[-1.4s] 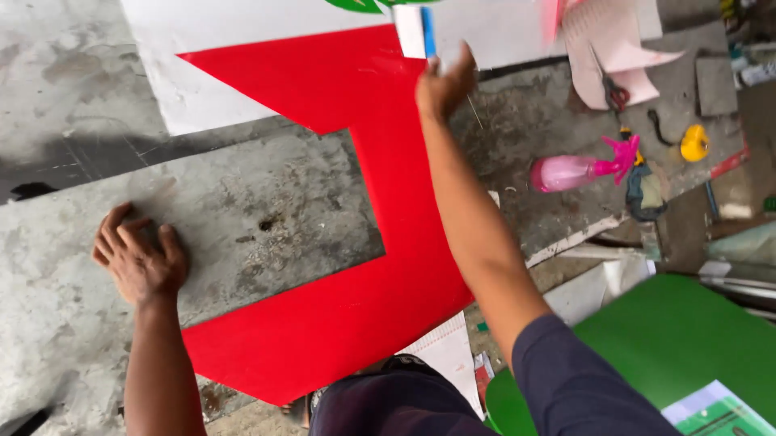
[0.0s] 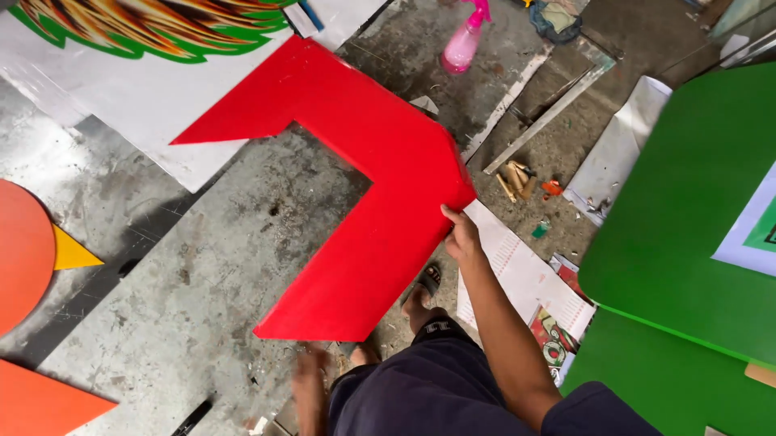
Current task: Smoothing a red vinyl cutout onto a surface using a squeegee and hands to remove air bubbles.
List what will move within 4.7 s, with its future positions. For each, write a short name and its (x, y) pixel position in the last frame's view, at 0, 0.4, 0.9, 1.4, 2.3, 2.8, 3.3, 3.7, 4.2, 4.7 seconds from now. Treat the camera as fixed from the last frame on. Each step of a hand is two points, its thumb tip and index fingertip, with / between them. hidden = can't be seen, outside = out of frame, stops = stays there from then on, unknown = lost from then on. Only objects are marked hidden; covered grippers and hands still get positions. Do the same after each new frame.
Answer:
red vinyl-covered angular cutout: (394, 157) (416, 189) (434, 244) (389, 253) (388, 245) stops
left hand: (313, 353)/(327, 360) (317, 367)/(303, 366) (219, 319)/(210, 317) (175, 224)/(92, 214) (396, 245)/(400, 226) (396, 246)/(401, 228) (400, 247)/(401, 228) stops
right hand: (441, 206)/(442, 197) (468, 246)/(473, 226) (494, 300)/(456, 293) (387, 319)/(381, 305) (394, 288)/(401, 288) (451, 192)/(460, 208) (470, 166)/(479, 177) (474, 163)/(482, 176) (391, 298)/(407, 306) (418, 303)/(425, 308)

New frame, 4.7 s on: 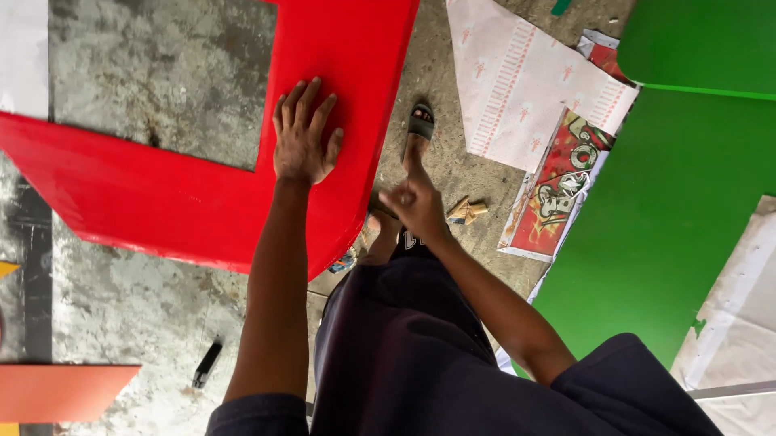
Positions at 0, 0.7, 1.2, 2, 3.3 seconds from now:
right hand: (384, 193)/(394, 197) (345, 222)/(356, 216) (327, 243)/(336, 243) (337, 235)/(344, 236) outside

